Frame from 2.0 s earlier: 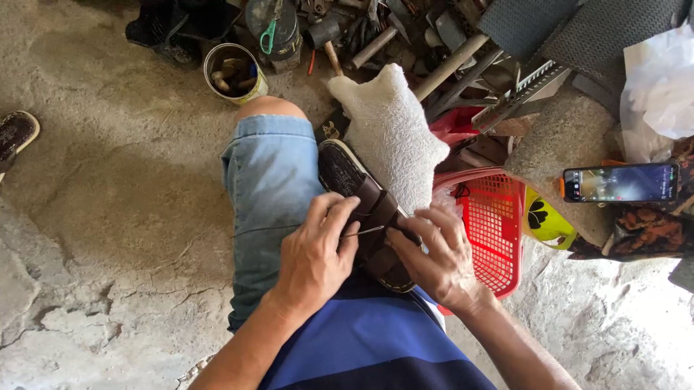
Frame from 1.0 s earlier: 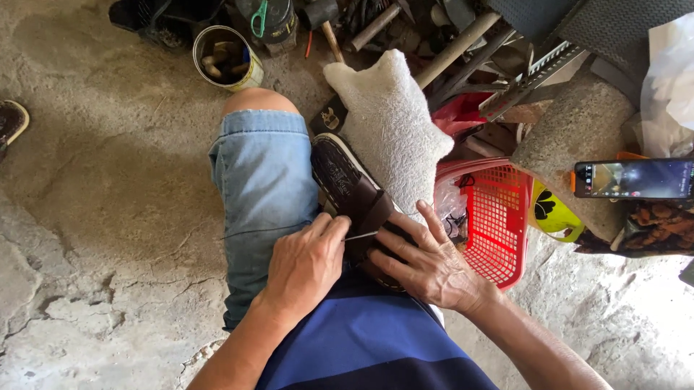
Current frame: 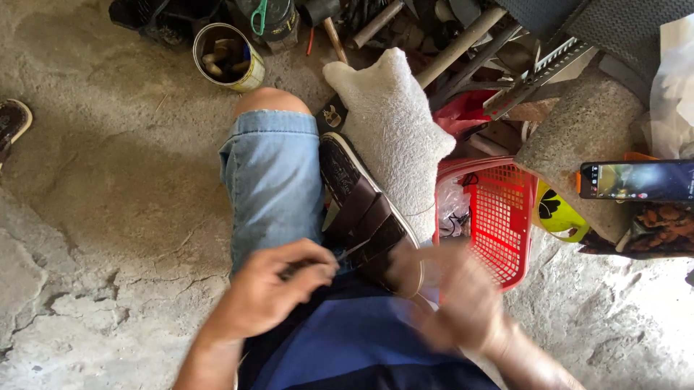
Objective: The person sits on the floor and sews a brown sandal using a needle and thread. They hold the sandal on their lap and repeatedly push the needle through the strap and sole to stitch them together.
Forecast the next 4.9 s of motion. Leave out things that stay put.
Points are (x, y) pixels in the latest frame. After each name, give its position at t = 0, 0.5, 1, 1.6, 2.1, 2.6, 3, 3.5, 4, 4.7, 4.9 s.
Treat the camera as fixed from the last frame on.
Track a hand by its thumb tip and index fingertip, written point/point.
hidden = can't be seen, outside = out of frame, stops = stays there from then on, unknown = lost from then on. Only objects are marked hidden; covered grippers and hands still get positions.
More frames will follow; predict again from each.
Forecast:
brown strapped sandal: (369, 217) (370, 220) (372, 225) (372, 226) (378, 228) (375, 227) (376, 216) (375, 213) (376, 212) (382, 221) (378, 217)
sewing awl needle: (304, 268) (293, 267) (352, 277) (359, 284) (305, 235) (362, 232) (378, 232) (382, 228) (384, 228) (368, 231) (373, 228)
thin dark thread: (356, 248) (345, 258) (420, 250) hidden hidden (373, 240) (375, 210) stops
left hand: (329, 269)/(336, 273) (313, 265)/(307, 292) (355, 273)/(362, 258) (351, 278)/(366, 258) (298, 266)/(306, 229) (345, 271)/(355, 236) (363, 265)/(374, 232) (369, 260)/(376, 228) (370, 259)/(379, 230) (341, 267)/(370, 229) (349, 256)/(376, 226)
right hand: (396, 301)/(397, 274) (412, 248)/(394, 247) (498, 279)/(497, 296) (404, 310)/(427, 298) (400, 253)/(409, 277) (411, 249)/(399, 267) (420, 237)/(410, 258) (416, 238)/(418, 262) (416, 239)/(414, 262) (400, 258)/(419, 265) (398, 255)/(405, 260)

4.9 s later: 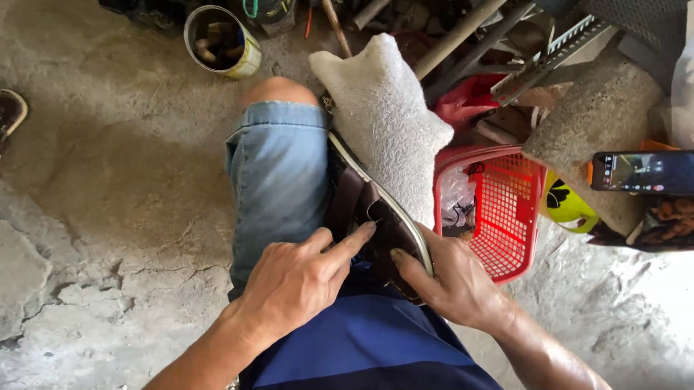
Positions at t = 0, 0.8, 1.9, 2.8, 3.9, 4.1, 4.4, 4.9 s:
brown strapped sandal: (374, 214) (364, 194) (354, 222) (341, 230) (344, 238) (343, 238) (346, 234) (358, 226)
sewing awl needle: (370, 225) hidden (342, 229) (236, 273) (302, 259) (311, 262) (300, 243) (312, 267)
thin dark thread: (372, 208) hidden hidden (299, 245) hidden hidden hidden hidden
left hand: (345, 255)/(372, 224) (357, 240)/(380, 215) (321, 242)/(331, 238) (268, 274)/(234, 277) (322, 262)/(291, 277) (331, 266)/(298, 287) (339, 262)/(319, 223) (343, 264)/(329, 279)
right hand: (396, 254)/(403, 258) (382, 252)/(388, 204) (399, 247)/(392, 248) (380, 232)/(370, 221) (319, 238)/(323, 230) (317, 239)/(321, 231) (331, 234)/(331, 229) (366, 259)/(374, 205)

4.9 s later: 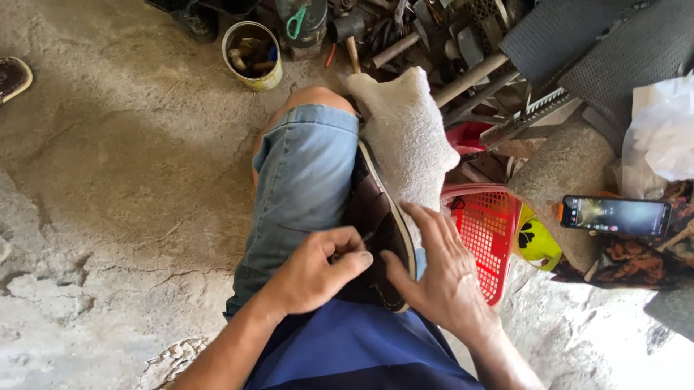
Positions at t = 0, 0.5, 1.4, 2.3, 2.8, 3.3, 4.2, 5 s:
sewing awl needle: (338, 257) (368, 261) (342, 281) (361, 263) (363, 283) (385, 293) (328, 233) (411, 243)
thin dark thread: hidden (391, 232) (393, 242) (410, 240) (416, 239) (415, 238) stops
left hand: (368, 257)/(353, 269) (381, 249)/(364, 259) (368, 282)/(363, 289) (352, 258)/(355, 240) (359, 269)/(381, 246) (374, 277)/(393, 247) (335, 235)/(344, 205) (392, 271)/(407, 245)
right hand: (388, 254)/(404, 204) (401, 249)/(426, 264) (399, 255)/(424, 267) (404, 255)/(399, 228) (482, 254)/(490, 282) (422, 292)/(416, 238) (432, 256)/(417, 267) (423, 259)/(420, 276)

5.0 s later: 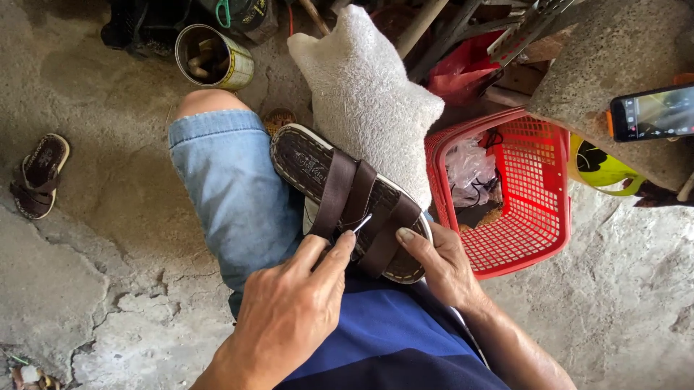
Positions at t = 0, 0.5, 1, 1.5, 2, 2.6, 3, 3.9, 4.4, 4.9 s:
brown strapped sandal: (351, 202) (350, 200) (356, 200) (352, 202) (349, 197) (325, 216) (318, 203) (293, 163) (302, 162) (292, 171)
sewing awl needle: (358, 227) (364, 219) (360, 217) (351, 216) hidden hidden hidden (273, 164) (278, 161) (233, 187)
left hand: (340, 263)/(352, 231) (348, 258)/(359, 222) (341, 254)/(353, 222) (324, 238)/(353, 212) (339, 234)/(363, 207) (308, 243)/(320, 222) (298, 217)/(304, 215) (271, 169)/(268, 169) (281, 174)/(275, 166) (262, 191)/(233, 195)
right hand: (403, 233)/(406, 252) (404, 233)/(405, 249) (400, 234)/(413, 251) (377, 251)/(380, 224) (374, 249)/(378, 218) (361, 277)/(362, 242) (317, 286)/(336, 216) (331, 188)/(327, 172) (326, 163)/(317, 145) (322, 170)/(314, 137)

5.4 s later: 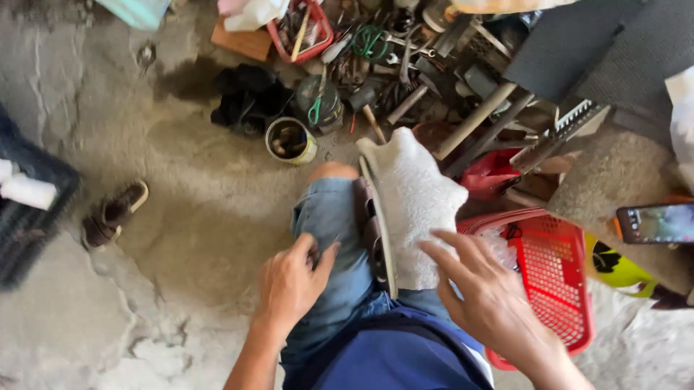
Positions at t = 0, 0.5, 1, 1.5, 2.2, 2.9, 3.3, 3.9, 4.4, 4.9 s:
brown strapped sandal: (376, 225) (376, 225) (383, 258) (381, 247) (372, 248) (395, 220) (397, 219) (383, 231) stops
sewing awl needle: (317, 255) (319, 249) (326, 247) (331, 235) (347, 247) (379, 254) (389, 241) (278, 281) (287, 246) (372, 252)
thin dark thread: hidden hidden hidden hidden hidden hidden hidden (338, 254) (328, 246) (405, 257)
left hand: (338, 249)/(310, 265) (335, 245)/(318, 256) (340, 246)/(323, 257) (348, 232)/(339, 210) (356, 237)/(362, 241) (368, 254)/(379, 242) (384, 244)/(385, 237) (301, 277)/(310, 281) (293, 259)/(283, 231) (370, 258)/(384, 251)

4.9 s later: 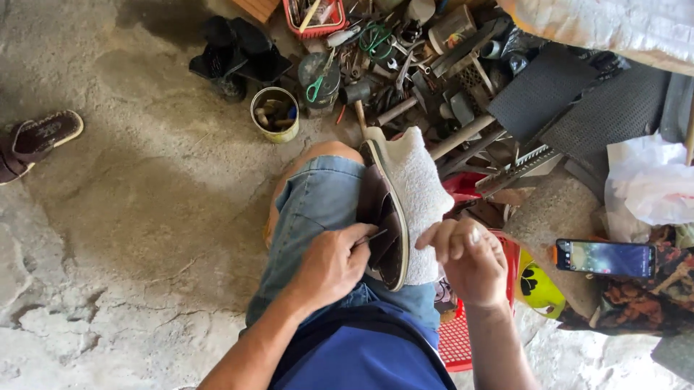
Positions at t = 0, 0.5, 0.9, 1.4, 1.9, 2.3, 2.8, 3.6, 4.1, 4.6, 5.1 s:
brown strapped sandal: (383, 217) (391, 217) (393, 218) (400, 217) (395, 215) (395, 214) (400, 219) (395, 212) (377, 225) (381, 228) (372, 228)
sewing awl needle: (368, 238) (388, 251) (390, 251) (355, 221) (423, 240) (423, 235) (402, 236) (386, 236) (377, 236) (371, 240) (357, 241)
thin dark thread: (418, 243) (412, 234) (408, 228) (403, 220) (403, 220) (403, 220) (403, 220) hidden hidden hidden hidden
left hand: (366, 244)/(379, 239) (381, 252)/(392, 239) (386, 251)/(395, 239) (353, 245)/(361, 216) (407, 265)/(419, 244) (406, 260)/(421, 236) (380, 259)/(402, 235) (380, 242)/(398, 226) (349, 244)/(354, 245) (377, 247)/(360, 248) (364, 251)/(339, 245)
right hand: (467, 233)/(456, 260) (406, 284)/(426, 245) (405, 287)/(430, 292) (438, 251)/(431, 267) (437, 250)/(433, 267) (437, 251)/(434, 269) (414, 258)/(428, 268) (397, 266)/(408, 230) (408, 244)/(413, 229) (403, 248)/(397, 231) (400, 260)/(402, 225)

